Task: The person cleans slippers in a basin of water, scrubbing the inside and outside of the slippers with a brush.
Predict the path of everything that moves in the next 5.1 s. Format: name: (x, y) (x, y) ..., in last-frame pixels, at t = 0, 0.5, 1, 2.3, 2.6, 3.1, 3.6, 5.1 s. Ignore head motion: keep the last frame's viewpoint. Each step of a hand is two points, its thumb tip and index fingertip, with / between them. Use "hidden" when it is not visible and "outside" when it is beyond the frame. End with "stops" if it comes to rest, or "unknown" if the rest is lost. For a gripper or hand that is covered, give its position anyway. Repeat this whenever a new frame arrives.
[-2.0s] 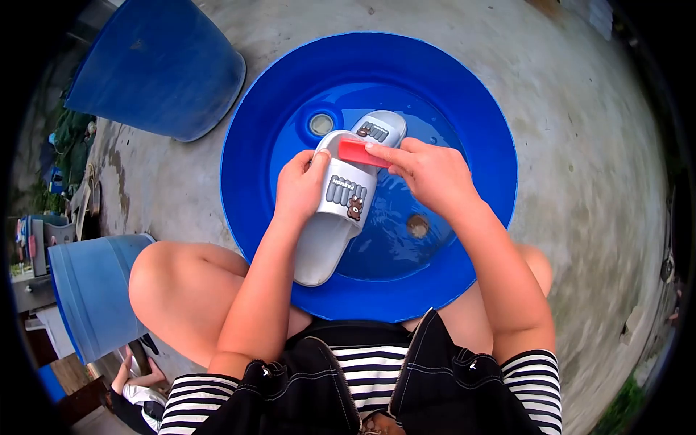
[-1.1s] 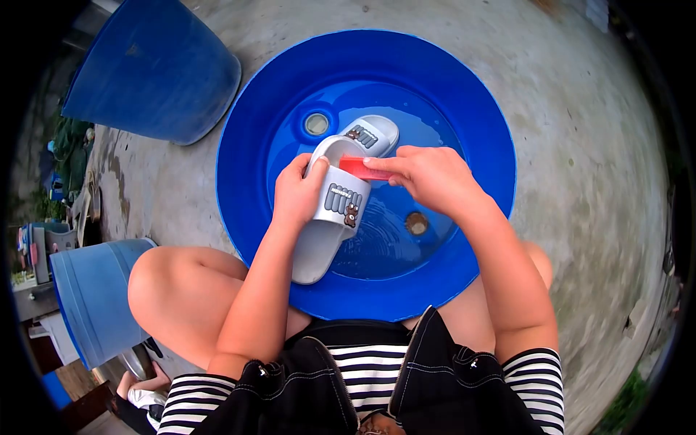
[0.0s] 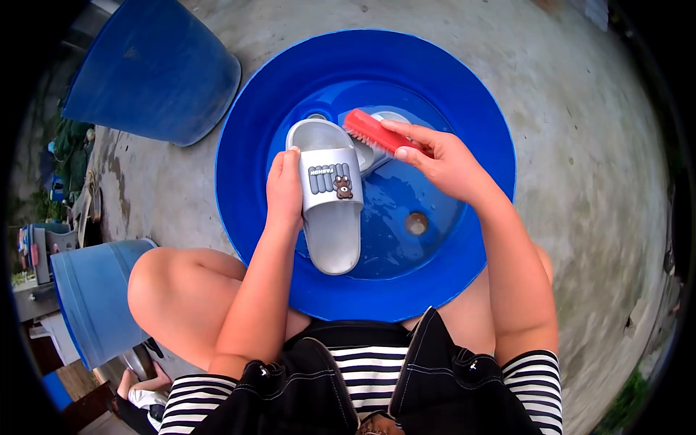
white slipper with bear picture: (327, 194) (340, 171) (363, 181) (340, 170) (329, 163) (309, 158) (323, 170) (325, 170)
red scrubbing brush: (384, 136) (374, 106) (405, 102) (350, 141) (342, 141) (335, 146) (338, 148) (338, 141)
left hand: (295, 146)/(306, 160) (318, 132)/(330, 135) (352, 191)/(355, 151) (332, 167)/(311, 142) (321, 160)/(304, 135) (300, 150)/(293, 134) (319, 159)/(309, 143) (318, 162)/(313, 146)
right hand: (397, 152)/(385, 123) (367, 137)/(381, 91) (390, 111)/(390, 114) (358, 160)/(356, 145) (352, 156)/(350, 143) (377, 192)/(361, 154) (359, 189)/(354, 162) (362, 178)/(357, 155)

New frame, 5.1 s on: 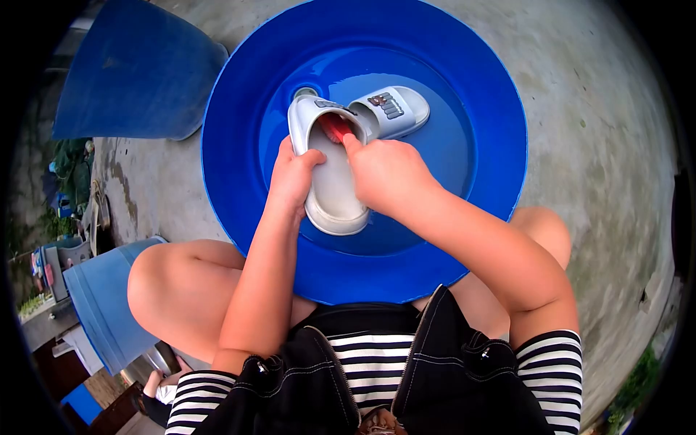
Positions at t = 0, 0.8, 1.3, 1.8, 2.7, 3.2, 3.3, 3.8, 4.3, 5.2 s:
white slipper with bear picture: (329, 160) (319, 157) (305, 155) (320, 160) (325, 165) (321, 165) (304, 159) (295, 154) (316, 162) (321, 166)
red scrubbing brush: (340, 130) (330, 128) (319, 145) (332, 135) (333, 128) (326, 125) (315, 133) (304, 139) (323, 132) (311, 107)
left hand: (321, 153)/(315, 135) (311, 151)/(300, 130) (299, 149)/(290, 131) (312, 154)/(302, 135) (318, 156)/(309, 136) (313, 156)/(305, 137) (296, 149)/(293, 134) (289, 145)/(287, 131) (308, 153)/(307, 137) (314, 160)/(307, 136)
right hand: (368, 168)/(361, 142) (351, 162)/(347, 138) (348, 184)/(341, 158) (360, 169)/(357, 150) (358, 157)/(357, 140) (352, 158)/(347, 141) (343, 165)/(337, 147) (335, 178)/(330, 153) (346, 163)/(345, 143) (337, 152)/(335, 130)

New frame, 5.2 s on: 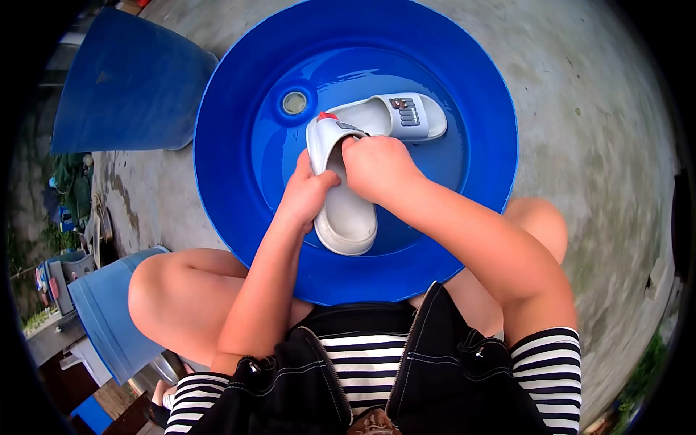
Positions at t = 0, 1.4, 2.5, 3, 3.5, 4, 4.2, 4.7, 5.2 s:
white slipper with bear picture: (340, 182) (318, 157) (311, 156) (324, 160) (337, 166) (303, 152) (306, 157) (298, 168) (309, 163)
red scrubbing brush: (328, 117) (334, 137) (328, 139) (339, 137) (347, 126) (402, 77) (443, 80) (349, 139) (354, 163)
left hand: (334, 176)/(324, 148) (312, 149)/(300, 128) (303, 149)/(289, 128) (316, 155)/(303, 130) (328, 157)/(316, 131) (291, 146)/(289, 136) (294, 151)/(293, 142) (292, 165)/(281, 155) (304, 159)/(289, 146)
right hand: (359, 167)/(354, 142) (374, 180)/(368, 161) (363, 173)/(354, 149) (375, 170)/(371, 156) (377, 159)/(373, 140) (437, 82)/(415, 81) (461, 92)/(457, 89) (377, 135)/(363, 138) (381, 169)/(369, 163)

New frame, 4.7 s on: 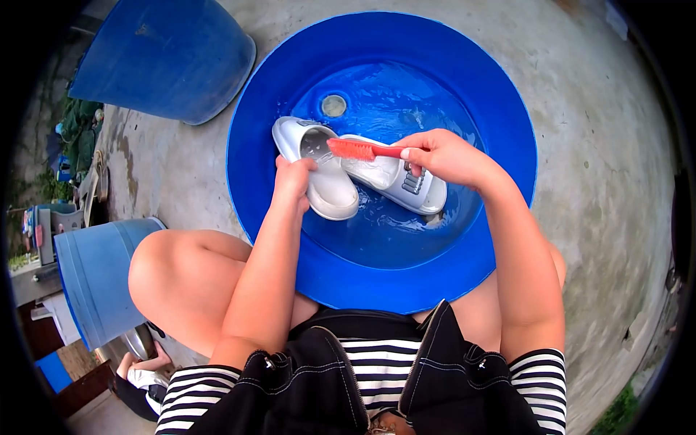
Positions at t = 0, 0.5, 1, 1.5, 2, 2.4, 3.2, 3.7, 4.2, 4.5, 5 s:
white slipper with bear picture: (318, 167) (330, 165) (328, 150) stops
white slipper with bear picture: (394, 178) (394, 178) (394, 178) (416, 208) (375, 152) (374, 166) (387, 161) (393, 157) (399, 158) (398, 164) (394, 159)
red scrubbing brush: (376, 151) (379, 174) (444, 116) (432, 130) (471, 107) (433, 144) (392, 143) (396, 150) (402, 154) (412, 148) (408, 162)
left hand: (313, 163)/(303, 151) (326, 161)/(313, 145) (344, 166)/(362, 142) (388, 204)/(392, 159) (359, 169)/(343, 170) (358, 178)/(358, 175) (373, 176)/(366, 159) (379, 174)/(370, 156) (385, 177)/(371, 153) (382, 176)/(366, 152) (376, 172)/(360, 149)
right hand: (403, 153)/(389, 153) (403, 184)/(391, 176) (462, 133)/(460, 123) (450, 144)/(449, 136) (484, 130)/(481, 119) (461, 163)/(459, 164) (403, 176)/(405, 159) (404, 194)/(408, 177) (404, 194)/(407, 178) (410, 186)/(415, 171) (407, 212)/(407, 206)

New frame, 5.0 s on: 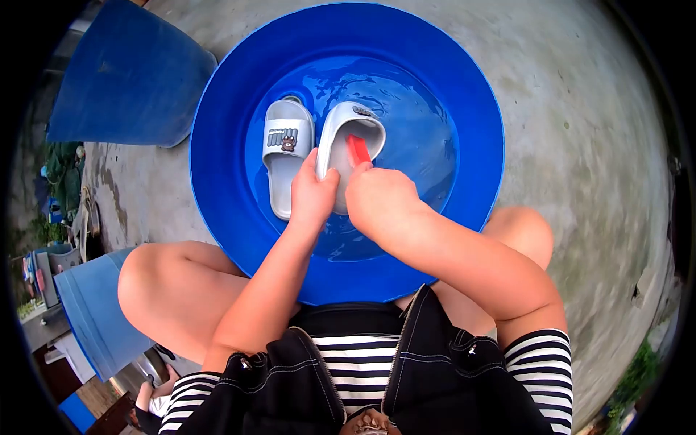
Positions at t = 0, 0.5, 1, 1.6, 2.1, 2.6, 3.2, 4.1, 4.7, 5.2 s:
white slipper with bear picture: (346, 152) (350, 152) (351, 151) (352, 157) (343, 148) (338, 140) (332, 138) (315, 126) (316, 127) (377, 153)
red scrubbing brush: (360, 152) (360, 150) (354, 135) (362, 130) (346, 135) (339, 157) (346, 167) (398, 144) (345, 164) (390, 130)
left hand: (332, 168)/(317, 148) (341, 168)/(324, 146) (344, 171)/(331, 147) (340, 170)/(328, 149) (326, 155)/(326, 148) (312, 148)/(327, 149) (319, 149)/(320, 146) (308, 146)/(299, 144) (313, 148)/(310, 145) (371, 167)/(353, 158)
right hand: (365, 202)/(366, 196) (369, 192)/(371, 168) (364, 167)/(366, 152) (369, 159)/(373, 141) (358, 174)/(359, 152) (356, 209)/(352, 171) (371, 209)/(366, 179) (429, 154)/(422, 151) (373, 198)/(369, 174) (395, 155)/(398, 141)

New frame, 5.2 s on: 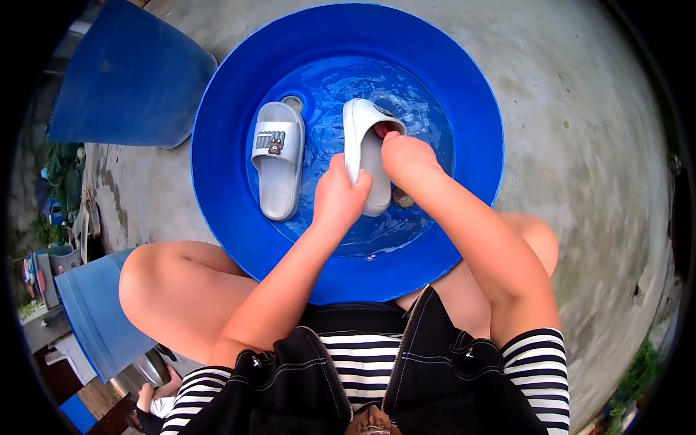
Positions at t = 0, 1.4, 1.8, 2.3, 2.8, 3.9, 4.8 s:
white slipper with bear picture: (369, 156) (353, 153) (355, 151) (361, 161) (357, 161) (339, 144) (324, 144)
red scrubbing brush: (384, 130) (359, 143) (359, 139) (368, 124) (369, 126) (362, 183) (352, 121)
left hand: (362, 171)/(345, 161) (338, 165)/(339, 158) (338, 167)/(346, 171) (350, 166)/(353, 167) (345, 168)/(344, 163) (317, 174)/(303, 160) (330, 188)/(294, 142)
right hand: (390, 157)/(393, 142) (370, 187)/(373, 173) (370, 183)/(366, 177) (376, 155)/(375, 148) (370, 162)/(371, 154) (398, 186)/(388, 186) (374, 143)/(369, 124)

